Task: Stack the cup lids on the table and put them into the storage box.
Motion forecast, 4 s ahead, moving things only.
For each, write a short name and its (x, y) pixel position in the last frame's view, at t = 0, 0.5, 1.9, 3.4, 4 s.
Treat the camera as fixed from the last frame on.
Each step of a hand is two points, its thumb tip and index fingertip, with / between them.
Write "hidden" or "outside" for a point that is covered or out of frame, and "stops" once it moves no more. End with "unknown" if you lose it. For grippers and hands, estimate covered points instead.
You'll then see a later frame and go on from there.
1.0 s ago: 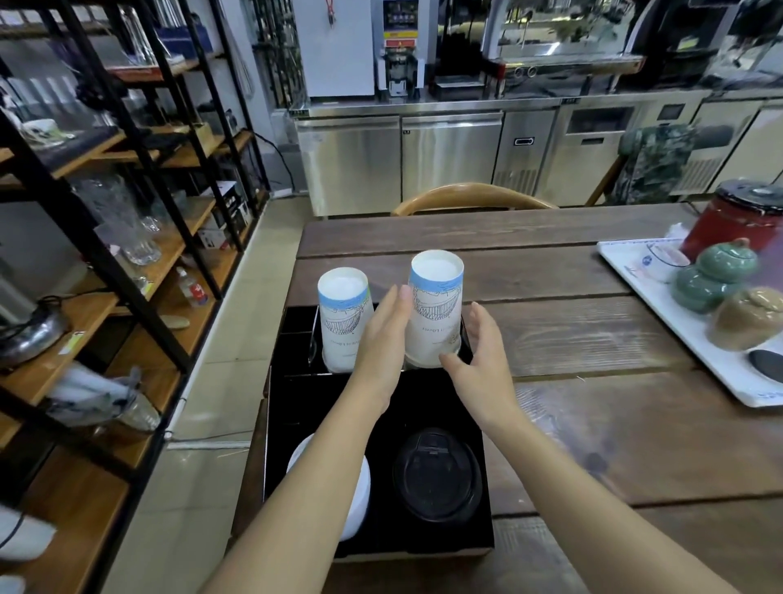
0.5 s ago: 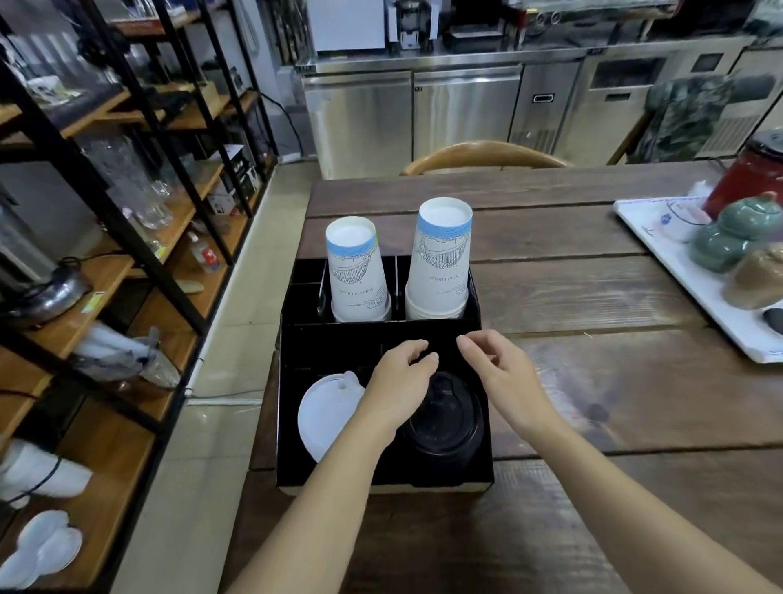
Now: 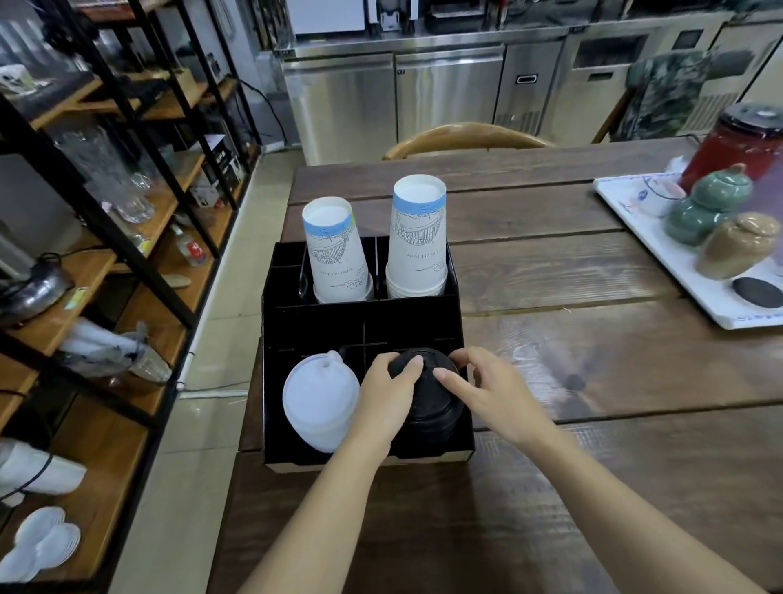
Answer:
left hand: (419, 353)/(410, 349) (416, 353)/(419, 352) (411, 357)/(414, 346) (303, 375)/(297, 360) (295, 370)/(298, 364)
right hand: (436, 367)/(442, 357) (440, 354)/(439, 340) (439, 349)/(433, 336) (341, 361)/(351, 367) (335, 363)/(342, 365)

